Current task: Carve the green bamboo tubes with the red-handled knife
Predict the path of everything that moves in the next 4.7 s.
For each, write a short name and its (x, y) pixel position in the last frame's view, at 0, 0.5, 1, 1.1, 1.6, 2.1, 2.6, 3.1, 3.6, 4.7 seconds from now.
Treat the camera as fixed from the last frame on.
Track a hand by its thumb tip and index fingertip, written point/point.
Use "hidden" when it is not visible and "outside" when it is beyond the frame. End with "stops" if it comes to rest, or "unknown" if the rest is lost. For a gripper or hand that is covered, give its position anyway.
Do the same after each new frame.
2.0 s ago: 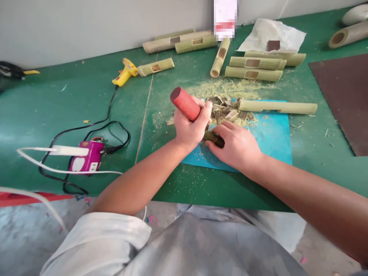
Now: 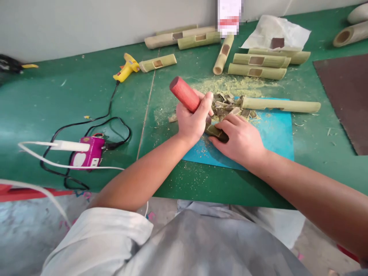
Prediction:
red-handled carving knife: (191, 101) (199, 106) (192, 97) (183, 98) (196, 106) (201, 105) (192, 100) (177, 120) (178, 140) (202, 139)
green bamboo tube: (217, 133) (217, 133) (215, 134) (214, 133) (216, 134) (218, 135) (216, 135) (218, 129) (224, 129) (231, 125)
left hand: (213, 91)/(207, 110) (220, 99)/(214, 113) (212, 90)/(201, 114) (205, 86)/(198, 111) (218, 98)/(212, 114) (219, 99)/(211, 117) (214, 92)/(207, 112) (201, 108)/(202, 112) (215, 129)/(204, 127) (233, 128)/(227, 122)
right hand: (213, 137)/(217, 133) (214, 136)/(217, 132) (211, 138)/(214, 136) (211, 137)/(214, 136) (212, 137)/(215, 135) (211, 137)/(215, 137) (212, 137)/(214, 134) (214, 135)/(215, 126) (218, 133)/(220, 123) (225, 125)/(222, 115)

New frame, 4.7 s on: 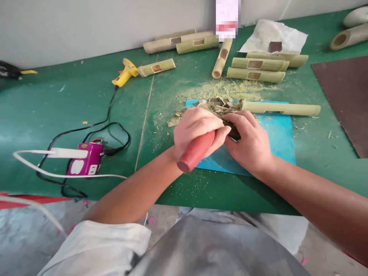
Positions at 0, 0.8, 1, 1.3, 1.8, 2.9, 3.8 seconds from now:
red-handled carving knife: (202, 145) (184, 115) (195, 129) (208, 141) (210, 133) (210, 144) (202, 118)
green bamboo tube: (231, 130) (227, 124) (226, 123) (228, 114) (236, 113) (232, 113) (233, 117)
left hand: (234, 133)/(228, 128) (205, 106)/(206, 107) (214, 141)/(212, 116) (226, 142)/(223, 127) (226, 131)/(227, 121) (227, 145)/(230, 131) (212, 111)/(213, 113)
right hand: (225, 130)/(222, 120) (223, 130)/(222, 115) (224, 128)/(223, 114) (229, 125)/(231, 110) (236, 123)/(239, 112) (231, 124)/(235, 115) (235, 127)/(236, 114)

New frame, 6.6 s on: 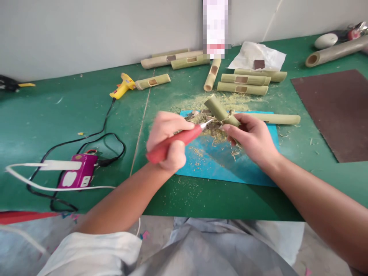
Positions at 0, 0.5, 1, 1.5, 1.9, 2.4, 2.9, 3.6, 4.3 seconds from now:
red-handled carving knife: (192, 137) (179, 125) (183, 145) (185, 144) (184, 141) (190, 135) (195, 136) (184, 131) (183, 125)
green bamboo tube: (227, 118) (218, 129) (219, 133) (220, 134) (220, 131) (223, 128) (225, 132) (223, 125) (222, 123)
right hand: (222, 127)/(226, 126) (220, 137)/(223, 130) (224, 138)/(220, 130) (225, 138)/(222, 135) (226, 136)/(224, 134) (228, 134)/(224, 134) (227, 137)/(229, 140) (222, 137)/(228, 123) (231, 123)/(235, 139)

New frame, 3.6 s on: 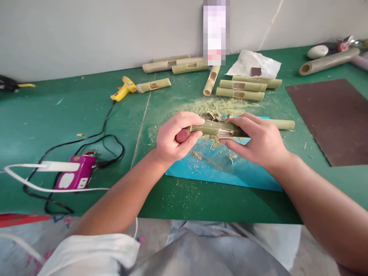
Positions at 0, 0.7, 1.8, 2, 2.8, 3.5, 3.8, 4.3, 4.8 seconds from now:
red-handled carving knife: (183, 135) (183, 129) (205, 148) (207, 148) (194, 140) (181, 124) (161, 135) (177, 126) (176, 124)
green bamboo tube: (221, 130) (220, 127) (219, 139) (220, 138) (219, 137) (226, 120) (221, 121) (218, 130) (230, 126)
left hand: (201, 134)/(204, 124) (201, 126)/(201, 113) (211, 140)/(218, 139) (214, 143)/(217, 143) (213, 142)/(210, 141) (191, 119)/(194, 113) (171, 122)/(179, 114) (136, 99)/(158, 117) (130, 103)/(161, 111)
right hand: (220, 141)/(226, 127) (229, 127)/(232, 143) (222, 137)/(216, 142) (221, 137)/(222, 147) (221, 129)/(233, 147) (234, 125)/(232, 134) (228, 131)/(226, 121) (224, 139)/(222, 129) (234, 128)/(236, 117)

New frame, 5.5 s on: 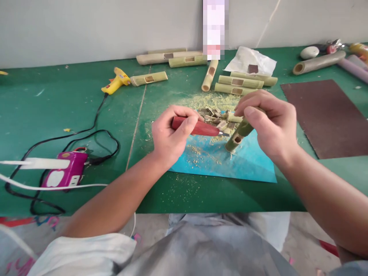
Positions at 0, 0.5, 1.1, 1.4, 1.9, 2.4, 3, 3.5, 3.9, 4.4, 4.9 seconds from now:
red-handled carving knife: (200, 128) (204, 131) (207, 134) (211, 137) (219, 141) (223, 139) (218, 140) (223, 143) (221, 147) (197, 152) (200, 155)
green bamboo tube: (242, 132) (242, 124) (246, 125) (248, 124) (241, 123) (244, 124) (244, 129) (245, 129) (242, 135) (238, 124) (229, 129)
left hand: (195, 118)/(195, 121) (203, 129)/(203, 124) (202, 138)/(211, 129) (205, 142)/(220, 138) (209, 144)/(240, 134) (213, 139)/(232, 135) (224, 144)/(227, 143) (227, 144)/(226, 144) (224, 147)/(226, 147) (194, 154)/(207, 143) (197, 157)/(208, 147)
right hand: (245, 109)/(240, 118) (242, 99)/(238, 87) (246, 89)/(239, 89) (246, 91)/(241, 87) (232, 102)/(224, 101) (233, 104)/(223, 101) (229, 104)/(223, 115) (234, 108)/(228, 113) (232, 106)/(230, 114) (235, 104)/(226, 107) (223, 112)/(217, 111)

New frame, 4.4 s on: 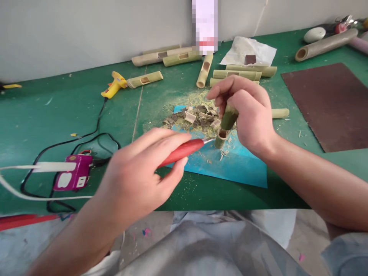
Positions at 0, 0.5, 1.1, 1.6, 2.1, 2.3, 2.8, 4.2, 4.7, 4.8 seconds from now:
red-handled carving knife: (185, 151) (192, 154) (194, 155) (195, 155) (196, 153) (195, 153) (193, 147) (193, 161) (196, 155) (196, 151)
green bamboo tube: (228, 120) (218, 126) (220, 125) (219, 124) (211, 138) (207, 142) (206, 143) (213, 132) (208, 146) (207, 147)
left hand: (183, 154)/(195, 142) (190, 156)/(200, 145) (192, 158)/(205, 141) (196, 158)/(205, 143) (195, 154)/(204, 142) (195, 153)/(203, 142) (195, 149)/(203, 138) (192, 164)/(203, 149) (197, 162)/(203, 146) (196, 159)/(204, 144)
right hand: (224, 100)/(213, 103) (212, 108)/(203, 108) (208, 100)/(202, 111) (208, 86)/(217, 123) (195, 79)/(223, 123) (188, 82)/(221, 126) (186, 86)/(223, 127) (210, 114)/(206, 122) (202, 116)/(210, 130) (203, 115)/(208, 129)

